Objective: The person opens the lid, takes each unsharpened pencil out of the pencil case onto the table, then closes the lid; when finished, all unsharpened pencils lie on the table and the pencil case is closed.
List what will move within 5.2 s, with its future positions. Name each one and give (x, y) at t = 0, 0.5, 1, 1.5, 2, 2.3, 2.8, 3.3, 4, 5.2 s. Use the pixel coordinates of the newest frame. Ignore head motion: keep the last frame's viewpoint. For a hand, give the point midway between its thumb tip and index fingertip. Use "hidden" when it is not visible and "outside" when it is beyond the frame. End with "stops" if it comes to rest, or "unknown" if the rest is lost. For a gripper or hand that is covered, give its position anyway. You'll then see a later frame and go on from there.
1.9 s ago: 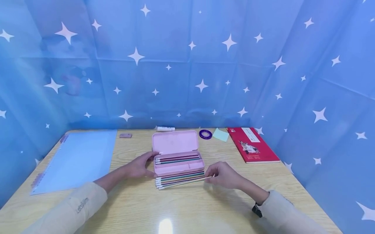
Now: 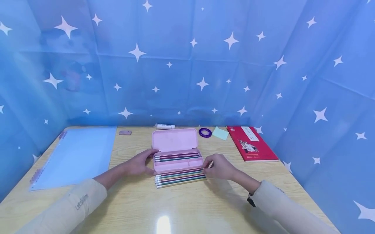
blue striped pencil: hidden hidden hidden hidden hidden hidden hidden (176, 158) (179, 158) (183, 168)
right hand: (207, 171) (197, 159) (195, 160) (195, 159) (195, 157) (197, 154) (198, 158) (199, 160) (200, 155) (202, 162)

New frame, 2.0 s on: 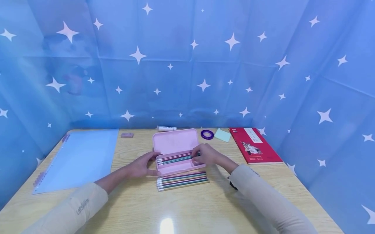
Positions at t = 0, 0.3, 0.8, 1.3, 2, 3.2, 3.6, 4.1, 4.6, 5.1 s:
blue striped pencil: hidden hidden hidden (178, 160) (181, 160) (185, 171) (184, 181) (185, 187) stops
right hand: (197, 159) (199, 156) (200, 160) (201, 162) (201, 157) (204, 164) (203, 173) (209, 183) (213, 185) (211, 186)

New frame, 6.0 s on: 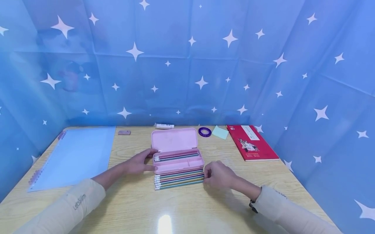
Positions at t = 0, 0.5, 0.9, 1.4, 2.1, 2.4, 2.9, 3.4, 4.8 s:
right hand: (209, 180) (198, 160) (196, 155) (195, 156) (194, 156) (194, 156) (194, 156) (193, 157) (200, 158)

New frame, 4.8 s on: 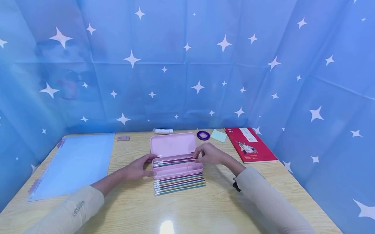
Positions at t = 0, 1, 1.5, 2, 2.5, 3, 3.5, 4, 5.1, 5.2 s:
red striped pencil: (178, 161) (181, 190) stops
right hand: (199, 161) (200, 188) (201, 189) (201, 189) (196, 174) (191, 160) (191, 161) (191, 161) (193, 159) (195, 159)

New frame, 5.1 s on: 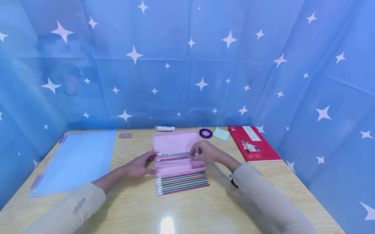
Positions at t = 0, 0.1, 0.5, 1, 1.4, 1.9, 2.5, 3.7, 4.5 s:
green striped pencil: (179, 155) (179, 155) (181, 172) (182, 189) (184, 192) stops
right hand: (196, 158) (197, 158) (200, 170) (203, 185) (204, 189) (204, 190) (203, 186) (194, 159) (197, 157)

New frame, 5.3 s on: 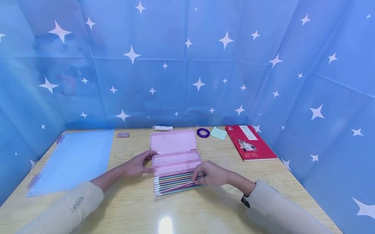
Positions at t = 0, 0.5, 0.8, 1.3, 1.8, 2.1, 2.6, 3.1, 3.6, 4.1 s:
pink pencil case: (176, 153) (176, 153) (176, 153) (176, 153) (176, 153) (176, 153) (176, 154) (175, 154) (176, 154) (178, 161)
right hand: (199, 183) (200, 188) (200, 190) (200, 190) (199, 160) (202, 153) (201, 153) (199, 155) (200, 154) (202, 157)

